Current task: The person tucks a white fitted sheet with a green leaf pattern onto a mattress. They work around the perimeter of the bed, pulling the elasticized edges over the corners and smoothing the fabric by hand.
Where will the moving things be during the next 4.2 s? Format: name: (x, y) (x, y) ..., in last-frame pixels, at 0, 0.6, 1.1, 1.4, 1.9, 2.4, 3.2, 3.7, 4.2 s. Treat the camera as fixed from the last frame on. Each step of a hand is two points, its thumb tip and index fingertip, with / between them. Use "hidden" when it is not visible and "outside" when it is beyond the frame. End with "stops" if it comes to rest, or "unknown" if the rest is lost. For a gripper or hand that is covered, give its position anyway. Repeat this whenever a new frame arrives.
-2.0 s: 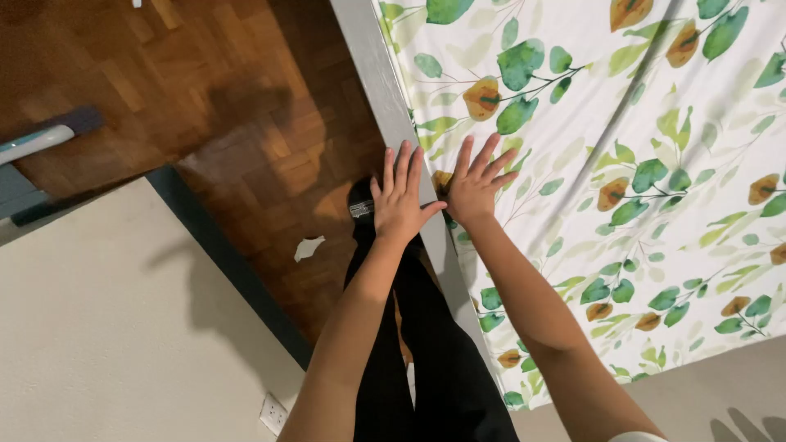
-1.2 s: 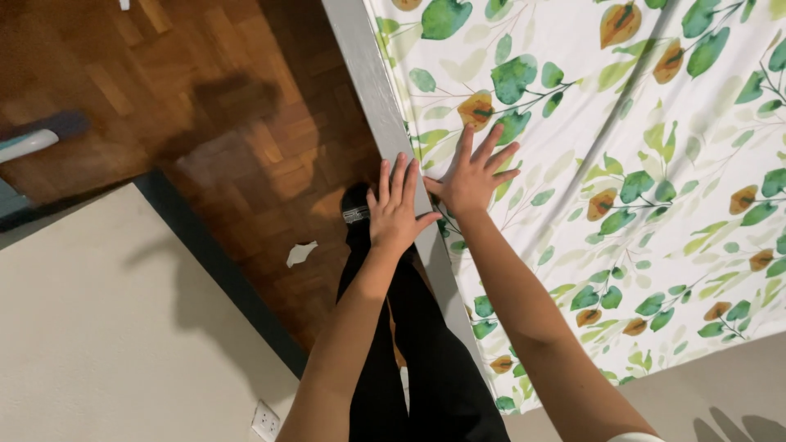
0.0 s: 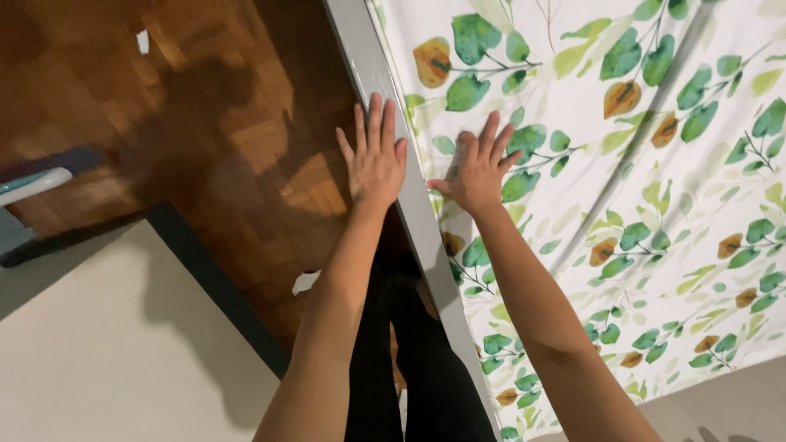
white fitted sheet with green leaf pattern: (604, 199) (603, 200) (614, 190) (613, 183) (612, 179) (611, 181) (614, 179) (617, 179) (621, 160)
left hand: (405, 140)/(391, 103) (411, 150)/(399, 115) (414, 154)/(402, 118) (397, 117)/(394, 80) (391, 117)/(382, 92) (402, 123)/(399, 92) (411, 127)/(405, 97) (419, 132)/(413, 102) (406, 138)/(397, 110)
right hand: (428, 188)/(461, 139) (425, 190)/(467, 146) (449, 187)/(459, 154) (418, 152)/(424, 142) (417, 150)/(417, 148) (421, 143)/(416, 134) (440, 124)/(440, 120) (448, 122)/(444, 126) (432, 136)/(441, 130)

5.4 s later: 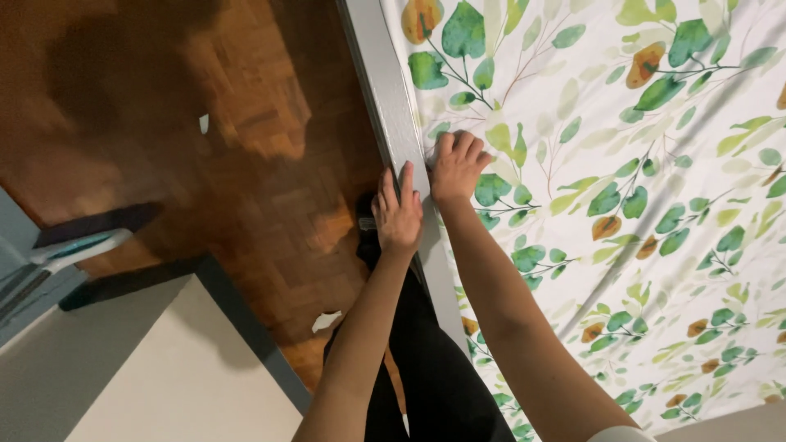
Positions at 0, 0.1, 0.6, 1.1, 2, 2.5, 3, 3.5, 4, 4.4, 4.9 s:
white fitted sheet with green leaf pattern: (609, 211) (609, 213) (608, 211) (606, 200) (606, 188) (610, 194) (605, 207) (596, 202) (603, 188) (604, 177) (600, 178)
left hand: (418, 192)/(410, 164) (418, 190)/(408, 162) (401, 138)/(390, 105) (415, 146)/(401, 111) (398, 148)/(391, 105) (408, 159)/(398, 116) (403, 179)/(397, 134) (401, 181)/(397, 132) (396, 141)/(392, 97) (395, 107)/(375, 51) (396, 115)/(379, 57)
right hand: (435, 163)/(449, 144) (442, 154)/(449, 141) (438, 183)/(456, 140) (419, 151)/(453, 130) (415, 125)/(451, 117) (419, 144)/(458, 136) (414, 151)/(455, 137) (444, 129)/(452, 129) (417, 110)/(451, 94) (381, 78)/(439, 4) (397, 80)/(440, 4)

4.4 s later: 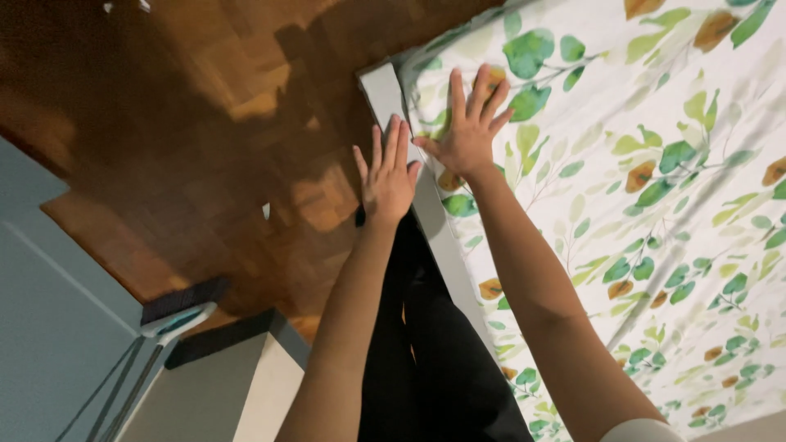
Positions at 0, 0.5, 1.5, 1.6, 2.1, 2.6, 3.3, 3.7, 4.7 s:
white fitted sheet with green leaf pattern: (619, 219) (615, 216) (599, 216) (593, 223) (551, 245) (537, 254) (537, 278) (507, 273) (496, 246)
left hand: (421, 164)/(401, 123) (422, 168)/(404, 125) (407, 160)/(400, 137) (402, 153)/(393, 125) (368, 168)/(355, 163) (353, 165)/(343, 165) (402, 182)/(420, 185) (417, 197)/(424, 199) (418, 199)/(435, 199)
right hand: (406, 138)/(454, 74) (419, 132)/(455, 73) (417, 157)/(439, 133) (403, 171)/(425, 155) (378, 174)/(394, 173) (418, 185)/(445, 175) (400, 228)/(398, 227) (388, 237)/(389, 236) (433, 236)/(448, 233)

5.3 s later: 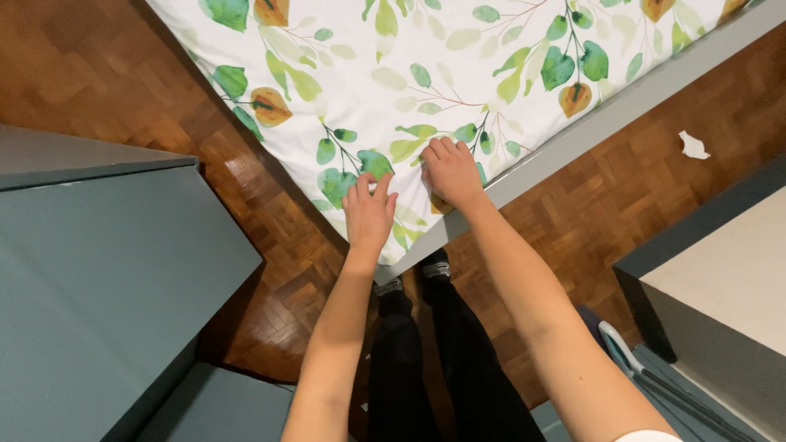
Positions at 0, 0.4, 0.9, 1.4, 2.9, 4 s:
white fitted sheet with green leaf pattern: (424, 83) (423, 75) (433, 42) outside outside outside
left hand: (397, 196)/(390, 176) (431, 165)/(430, 160) (422, 182)/(429, 183) (417, 181)/(420, 178) (352, 172)/(341, 147) (366, 168)/(347, 182)
right hand: (427, 165)/(429, 158) (431, 165)/(435, 157) (427, 173)/(435, 175) (433, 163)/(427, 156) (409, 182)/(416, 147) (362, 174)/(386, 176)

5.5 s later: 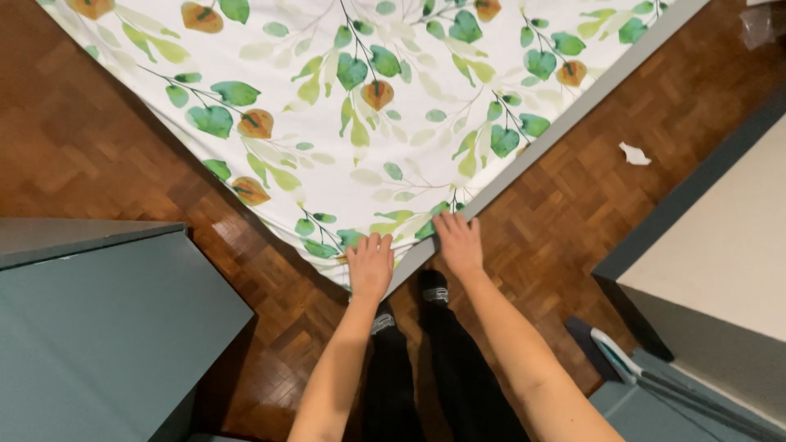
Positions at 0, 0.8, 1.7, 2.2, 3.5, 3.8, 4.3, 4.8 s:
white fitted sheet with green leaf pattern: (366, 104) (385, 94) (393, 74) (392, 82) outside (327, 70) (280, 93) (294, 102)
left hand: (392, 253)/(389, 240) (411, 238)/(393, 241) (407, 237)/(399, 223) (400, 232)/(388, 209) (502, 162)/(502, 156) (460, 213)/(451, 188) (405, 233)/(406, 230) (431, 219)/(419, 192)
right hand: (443, 230)/(434, 220) (466, 215)/(457, 202) (469, 228)/(459, 218) (495, 178)/(484, 166) (577, 84)/(569, 77) (466, 184)/(458, 178) (425, 216)/(413, 200) (424, 215)/(415, 209)

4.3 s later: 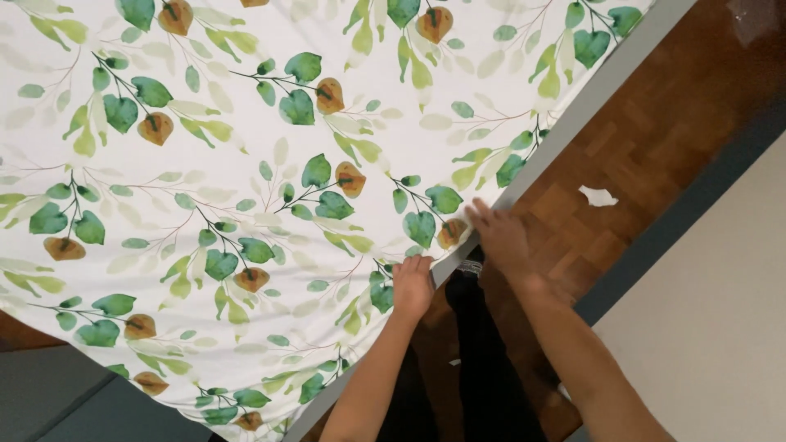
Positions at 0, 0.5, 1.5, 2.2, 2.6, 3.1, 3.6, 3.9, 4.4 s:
white fitted sheet with green leaf pattern: (264, 178) (281, 173) (305, 145) (318, 57) (332, 35) (372, 50) (369, 42) (369, 33) (368, 42)
left hand: (428, 269)/(434, 261) (468, 252)/(452, 223) (551, 193)/(539, 156) (577, 189)/(583, 181) (714, 91)/(719, 71) (715, 129)/(745, 98) (725, 119)/(730, 114) (725, 126)/(720, 125) outside
right hand: (484, 225)/(465, 208) (495, 211)/(486, 199) (591, 137)/(577, 132) (724, 58)/(695, 49) (738, 95)/(731, 85) outside outside outside outside

